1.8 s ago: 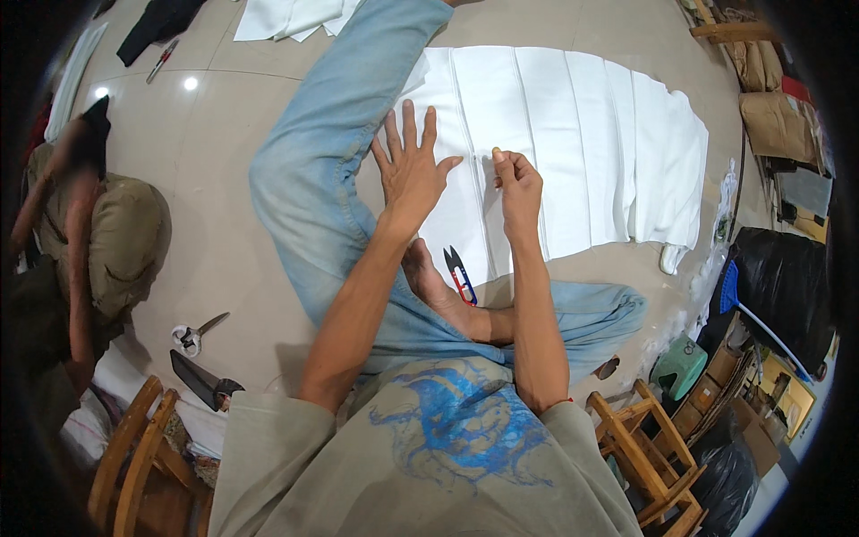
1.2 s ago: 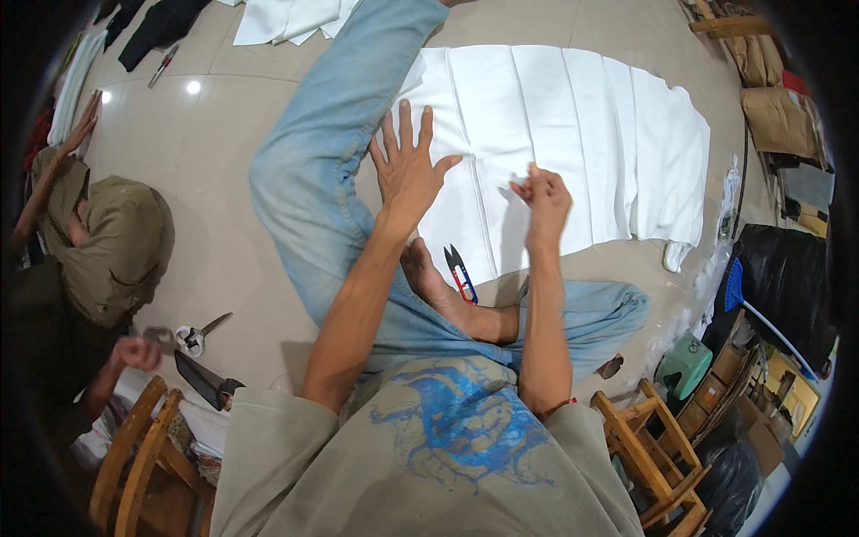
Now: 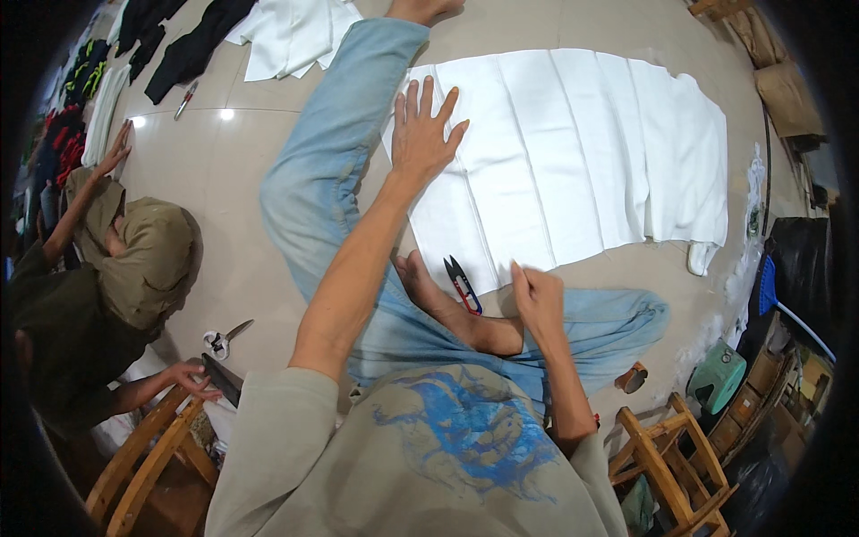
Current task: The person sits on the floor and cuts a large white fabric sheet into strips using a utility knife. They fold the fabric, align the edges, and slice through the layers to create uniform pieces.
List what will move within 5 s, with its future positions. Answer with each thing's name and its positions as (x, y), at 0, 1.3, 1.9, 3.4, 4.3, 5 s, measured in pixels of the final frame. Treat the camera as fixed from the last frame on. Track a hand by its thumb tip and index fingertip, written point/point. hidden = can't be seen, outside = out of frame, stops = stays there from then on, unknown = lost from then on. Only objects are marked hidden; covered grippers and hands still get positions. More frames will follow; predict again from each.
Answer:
left hand: (465, 124)/(456, 89) (463, 126)/(455, 89) (463, 122)/(453, 87) (464, 121)/(455, 86) (464, 120)/(449, 80) (430, 187)/(429, 143)
right hand: (515, 267)/(525, 289) (529, 169)/(508, 192) (583, 363)/(566, 383) (485, 204)/(496, 233) (613, 406)/(613, 415) (730, 315)/(723, 316)

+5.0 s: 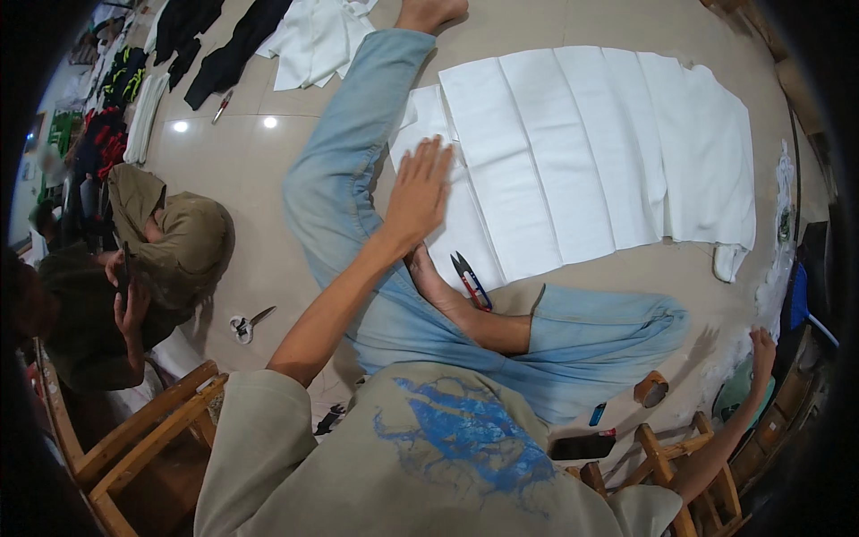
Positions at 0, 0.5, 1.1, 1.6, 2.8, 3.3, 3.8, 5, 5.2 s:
left hand: (444, 185)/(440, 143) (464, 184)/(444, 152) (462, 142)/(470, 126) (458, 129)/(455, 126) (459, 176)/(464, 154) (466, 169)/(458, 160) (463, 105)/(439, 99) (442, 97)/(427, 89) (435, 97)/(425, 91)
right hand: (763, 329)/(757, 330) (767, 319)/(773, 324) (700, 322)/(712, 321) (539, 205)/(545, 189) (507, 296)/(518, 280) (516, 286)/(527, 277) (513, 175)/(515, 169) (516, 168)/(514, 161) (516, 167)/(515, 161)

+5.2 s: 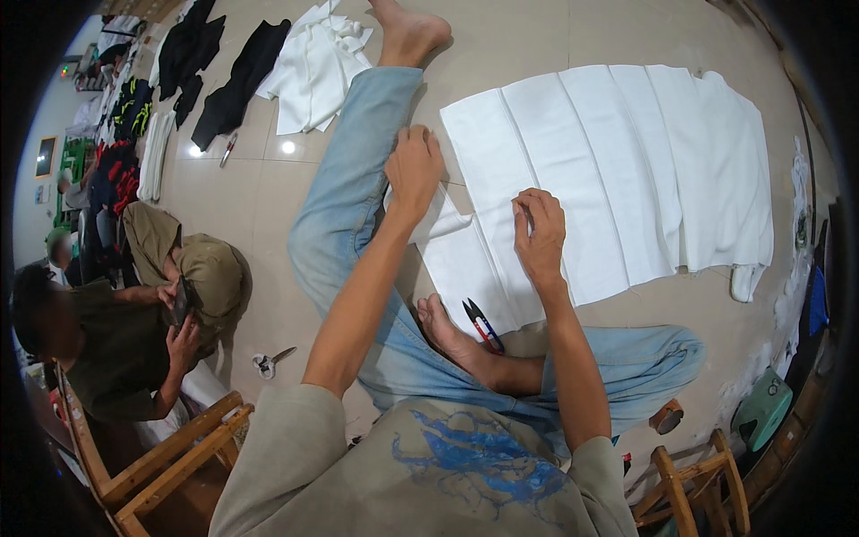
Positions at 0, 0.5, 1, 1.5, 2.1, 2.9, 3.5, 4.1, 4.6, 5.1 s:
white knit fabric sheet: (588, 183) (588, 182) (585, 181) (585, 182) (579, 180) (569, 173) (572, 173) stops
left hand: (431, 138)/(420, 131) (443, 111)/(432, 115) (428, 108)/(428, 103) (438, 114)/(431, 121) (434, 115)/(432, 110) (437, 107)/(441, 112) (421, 101)/(423, 104) (421, 88)/(420, 93) (439, 116)/(428, 132) (434, 124)/(430, 136)
right hand: (519, 209)/(518, 203) (519, 208)/(519, 201) (519, 208)/(519, 202) (520, 208)/(518, 200) (466, 123)/(463, 108) (466, 112)/(463, 105) (468, 120)/(466, 107) (467, 119)/(465, 102) (467, 118)/(473, 93) (467, 119)/(472, 97)

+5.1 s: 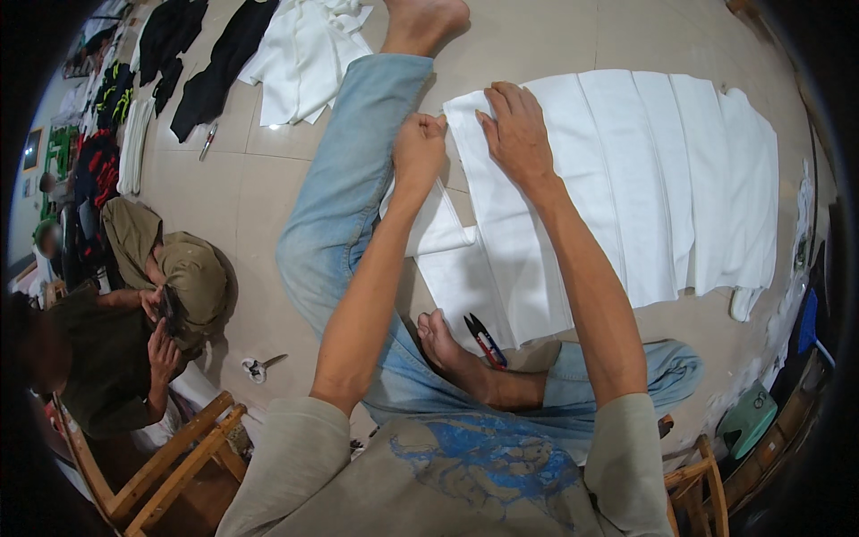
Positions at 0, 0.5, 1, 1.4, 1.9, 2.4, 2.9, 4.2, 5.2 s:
thin white thread: hidden hidden hidden hidden (395, 146) (356, 113) (395, 106) (395, 118) hidden
left hand: (443, 118)/(437, 131) (456, 144)/(451, 158) (458, 151)/(452, 161) (422, 140)/(425, 150) (309, 105)/(319, 113) (190, 61)/(196, 67) (458, 162)/(451, 139) (432, 146)/(437, 162) (478, 206)/(473, 210)
right hand: (482, 116)/(490, 93) (482, 116)/(490, 94) (483, 115)/(490, 94) (483, 115)/(490, 94) (484, 113)/(491, 93) (481, 113)/(488, 94) (485, 115)/(491, 96) (481, 123)/(483, 113) (501, 98)/(504, 90)

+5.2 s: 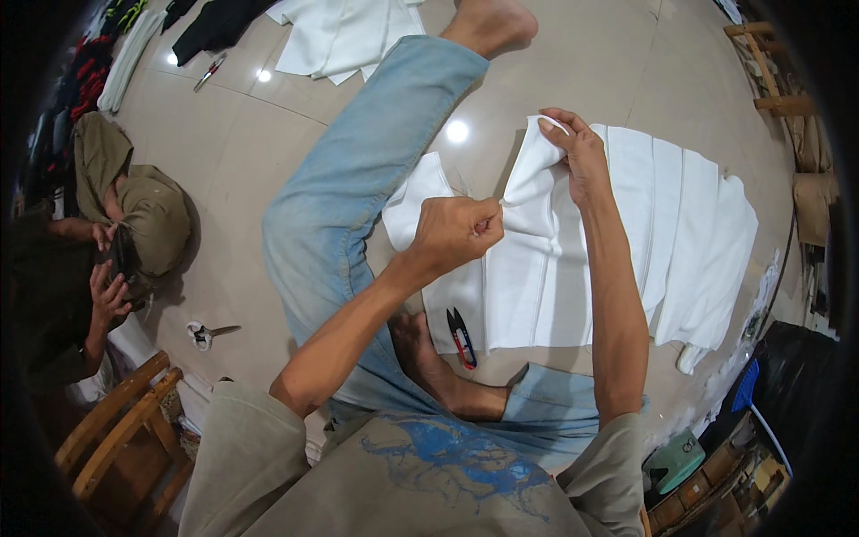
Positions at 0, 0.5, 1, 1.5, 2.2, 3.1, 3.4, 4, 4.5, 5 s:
white knit fabric sheet: (597, 235) (595, 236) (585, 241) (585, 241) (585, 241) (583, 236) (580, 231) (588, 227) stops
red and blue thread snips: (462, 338) (462, 338) (462, 338) (462, 338) (462, 338) (462, 338) (462, 338) (462, 338) (460, 338) (509, 328)
left hand: (491, 219)/(486, 222) (486, 187)/(469, 197) (434, 112)/(414, 120) outside/(298, 2) (459, 86)/(456, 88) (408, 8)/(366, 17) outside outside outside outside
right hand: (540, 123)/(542, 115) (544, 143)/(563, 123) (503, 202)/(536, 173) (499, 203)/(531, 172) (480, 297)/(498, 289) (494, 312)/(503, 317) (492, 311)/(502, 315) (632, 428)/(635, 423) (455, 358)/(469, 356) (500, 351)/(492, 326)

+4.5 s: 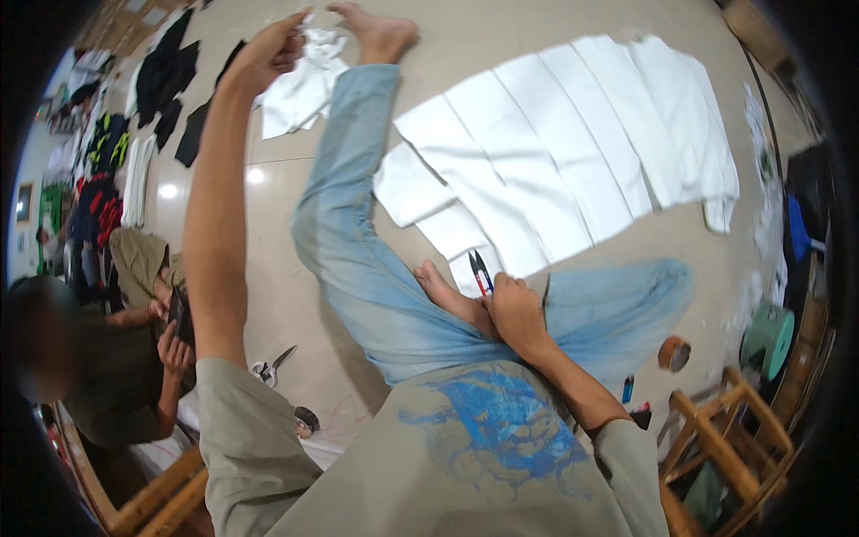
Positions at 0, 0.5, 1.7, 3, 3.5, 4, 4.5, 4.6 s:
red and blue thread snips: (482, 277) (498, 224) (459, 156) hidden (683, 320) stops
left hand: (306, 12)/(288, 35) (309, 8)/(298, 37) (307, 11)/(292, 40) (529, 25)/(522, 52) (605, 122)/(601, 110) (419, 129)/(410, 150) (435, 126)/(431, 142) (428, 117)/(427, 130)
right hand: (488, 299)/(498, 293) (501, 250)/(487, 235) (459, 155)/(468, 158) (699, 291)/(708, 290) (741, 252)/(733, 246) (722, 293)/(725, 291) (466, 215)/(476, 215) (470, 221)/(478, 223)

